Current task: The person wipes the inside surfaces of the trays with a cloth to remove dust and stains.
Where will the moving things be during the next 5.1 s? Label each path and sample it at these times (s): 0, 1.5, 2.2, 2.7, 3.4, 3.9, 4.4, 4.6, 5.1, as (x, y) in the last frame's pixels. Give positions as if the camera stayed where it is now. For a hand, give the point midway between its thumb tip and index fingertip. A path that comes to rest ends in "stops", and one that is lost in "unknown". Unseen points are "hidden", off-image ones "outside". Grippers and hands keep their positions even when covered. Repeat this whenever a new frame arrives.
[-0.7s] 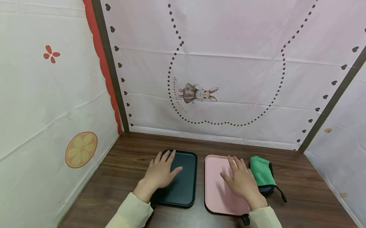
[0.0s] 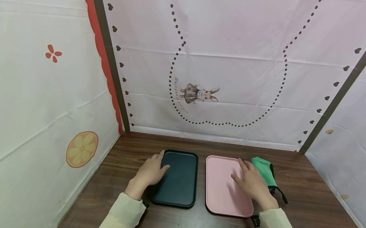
green cloth with black trim: (265, 173) (261, 171) (261, 171) (261, 171) (261, 172) (261, 171) (260, 170) (258, 169) (251, 166)
left hand: (159, 157) (152, 167) (153, 167) (153, 164) stops
right hand: (227, 165) (250, 169) (252, 171) (253, 171) (254, 171) (254, 169) (253, 167) (251, 166) (245, 163)

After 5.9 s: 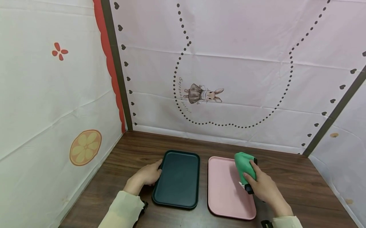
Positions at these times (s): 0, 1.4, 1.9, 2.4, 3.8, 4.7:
green cloth with black trim: (245, 168) (223, 170) (216, 170) (209, 169) (197, 168) (193, 166)
right hand: (238, 165) (216, 167) (211, 167) (203, 166) (191, 165) (187, 164)

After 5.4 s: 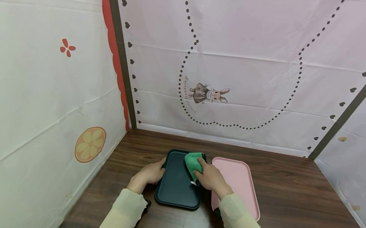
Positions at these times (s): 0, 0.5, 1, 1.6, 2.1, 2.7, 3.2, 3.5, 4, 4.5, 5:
green cloth with black trim: (195, 166) (194, 166) (193, 166) (193, 166) (192, 165) (190, 163) (189, 163) (187, 162) (184, 161) (181, 161) (179, 161)
right hand: (189, 163) (188, 164) (187, 165) (186, 165) (185, 164) (184, 163) (183, 162) (180, 162) (177, 161) (173, 161) (173, 161)

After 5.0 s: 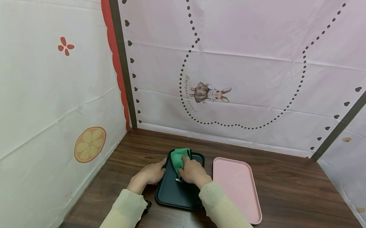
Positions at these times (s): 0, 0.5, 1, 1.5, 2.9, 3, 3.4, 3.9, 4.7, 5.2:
green cloth with black trim: (180, 161) (180, 161) (179, 163) (179, 164) (177, 169) (177, 169) (176, 173) (175, 176) (173, 179) (172, 182)
right hand: (173, 162) (173, 162) (173, 164) (172, 165) (170, 171) (170, 171) (169, 173) (168, 177) (165, 182) (164, 186)

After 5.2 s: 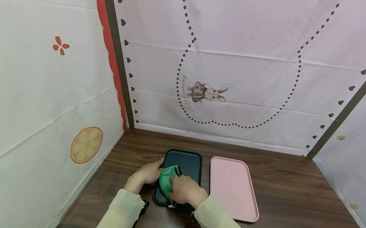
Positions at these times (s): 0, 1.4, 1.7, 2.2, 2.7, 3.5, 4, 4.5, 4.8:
green cloth with black trim: (170, 182) (168, 187) (168, 187) (171, 187) (175, 188) (181, 188) (186, 189) stops
right hand: (162, 185) (160, 191) (161, 191) (164, 191) (168, 191) (174, 191) (179, 190) stops

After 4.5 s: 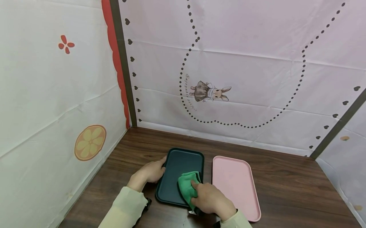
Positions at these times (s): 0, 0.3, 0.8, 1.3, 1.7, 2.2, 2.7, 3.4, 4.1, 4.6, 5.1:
green cloth with black trim: (190, 187) (190, 187) (190, 184) (191, 180) (191, 177) (192, 173) (192, 169) (193, 164) (194, 162) stops
right hand: (182, 189) (183, 188) (184, 185) (185, 181) (186, 178) (186, 174) (186, 170) (186, 165) (186, 162) stops

